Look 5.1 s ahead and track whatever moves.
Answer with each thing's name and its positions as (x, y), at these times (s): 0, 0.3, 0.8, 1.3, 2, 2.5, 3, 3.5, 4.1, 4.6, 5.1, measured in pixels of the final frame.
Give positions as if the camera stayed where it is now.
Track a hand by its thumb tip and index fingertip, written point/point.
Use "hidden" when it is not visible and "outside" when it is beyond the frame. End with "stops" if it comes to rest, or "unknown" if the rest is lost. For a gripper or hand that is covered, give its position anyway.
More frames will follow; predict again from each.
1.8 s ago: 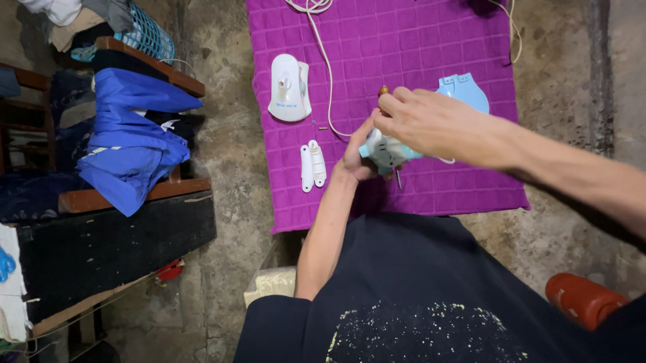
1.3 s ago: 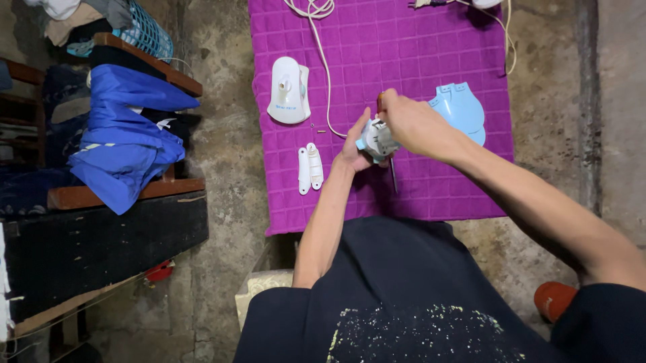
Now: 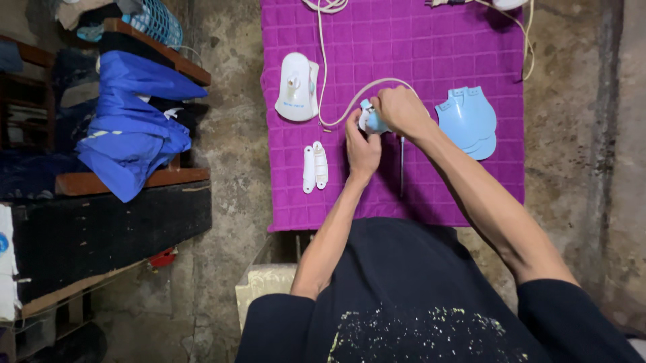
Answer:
small black-handled screwdriver: hidden hidden hidden (413, 112) (415, 112) (407, 115) (399, 119) hidden hidden hidden hidden
left hand: (374, 129)/(358, 109) (400, 136)/(380, 111) (387, 142)/(361, 105) (392, 132)/(362, 107) (395, 135)/(366, 110) (391, 137)/(364, 112) (389, 137)/(363, 114) stops
right hand: (371, 100)/(384, 107) (378, 98)/(392, 104) (384, 95)/(397, 104) (411, 112)/(414, 110) (415, 108)/(419, 110) (400, 116)/(409, 123) (404, 123)/(410, 124) (399, 119)/(406, 123) (398, 130)/(403, 124) (392, 122)/(396, 117) (401, 138)/(402, 129)

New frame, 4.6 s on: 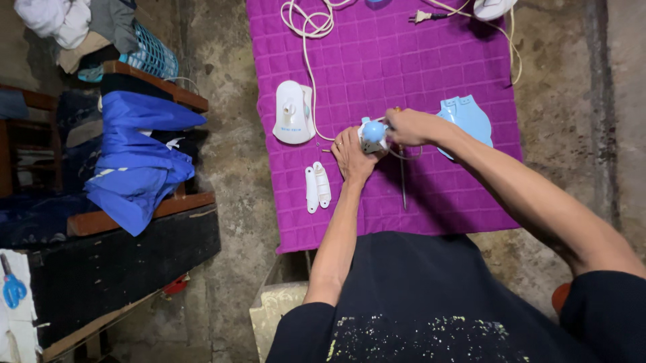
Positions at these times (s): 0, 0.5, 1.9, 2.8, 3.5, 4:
right hand: (387, 133)/(391, 127) (399, 146)/(399, 138) (387, 133)/(397, 133) (384, 114)/(391, 120) (388, 125)/(387, 113) (392, 123)/(390, 120)

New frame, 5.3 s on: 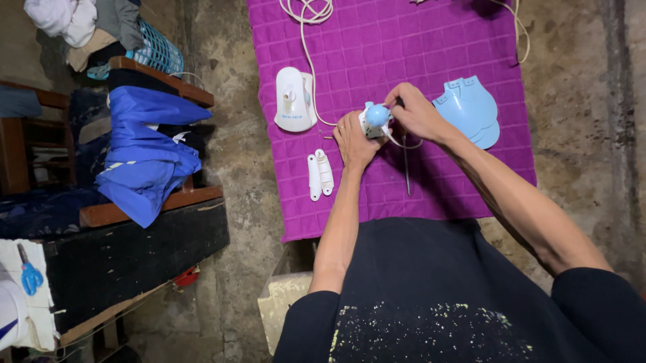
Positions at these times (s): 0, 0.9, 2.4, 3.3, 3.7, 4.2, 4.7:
right hand: (392, 107)/(388, 100) (383, 99)/(400, 99) (396, 102)/(404, 94) (389, 110)/(388, 104) (382, 99)/(397, 96) (388, 111)/(387, 99) (391, 113)/(390, 106)

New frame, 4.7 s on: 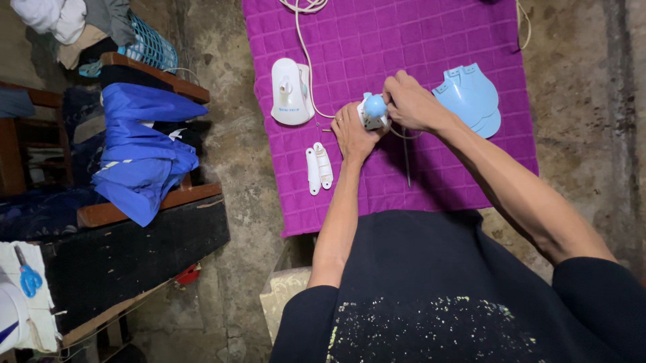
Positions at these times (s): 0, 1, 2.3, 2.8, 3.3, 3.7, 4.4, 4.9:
right hand: (389, 104)/(388, 98) (388, 109)/(389, 104) (401, 118)/(390, 103) (389, 106)/(386, 94) (390, 100)/(391, 90) (385, 97)/(387, 96) (400, 113)/(396, 110) (385, 96)/(392, 86)

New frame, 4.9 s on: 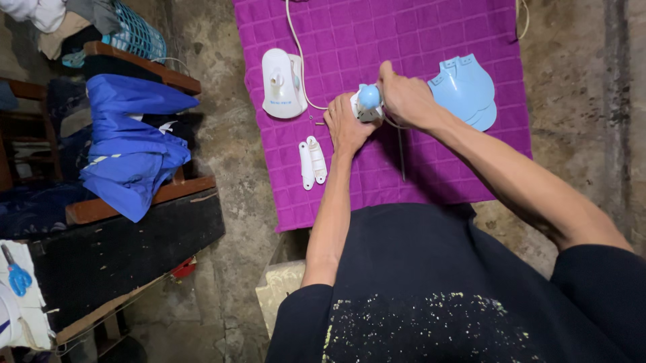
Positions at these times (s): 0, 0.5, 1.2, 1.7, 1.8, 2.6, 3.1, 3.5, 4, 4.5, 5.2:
white and blue fan motor with cord: (367, 102) (367, 102) (365, 107) stops
small black-handled screwdriver: hidden (388, 99) (411, 96) (403, 102) (404, 101) (386, 106) hidden hidden hidden hidden hidden
left hand: (379, 119)/(356, 93) (379, 120)/(357, 94) (381, 129)/(360, 93) (372, 114)/(373, 82) (352, 98)/(346, 71) (352, 99)/(361, 95) (350, 100)/(354, 95) stops
right hand: (381, 90)/(389, 80) (388, 94)/(386, 93) (414, 90)/(414, 91) (400, 95)/(405, 94) (401, 95)/(406, 94) (384, 100)/(393, 95) (382, 103)/(388, 99) (384, 113)/(386, 105) (378, 105)/(384, 93) (379, 118)/(377, 119) (386, 109)/(383, 110)

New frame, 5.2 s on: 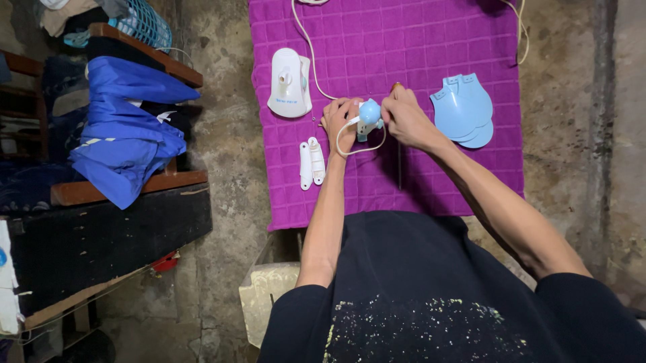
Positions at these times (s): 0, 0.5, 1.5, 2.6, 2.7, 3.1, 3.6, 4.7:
white and blue fan motor with cord: (369, 117) (367, 116) (369, 116) (368, 117) (368, 117) (363, 116) (369, 107) (358, 98)
small black-handled screwdriver: hidden hidden hidden hidden (387, 108) (412, 100) (412, 118) (421, 112)
left hand: (357, 102)/(361, 103) (357, 103)/(360, 101) (359, 102)/(363, 101) (357, 103)/(360, 102) (359, 102)/(353, 96) (334, 106)/(333, 97) (367, 122)/(356, 106) (365, 111)/(350, 87)
right hand: (391, 116)/(388, 116) (389, 119)/(384, 105) (385, 105)/(396, 99) (385, 105)/(392, 82) (390, 122)/(377, 92) (407, 98)/(414, 84) (409, 112)/(410, 108) (423, 105)/(425, 98)

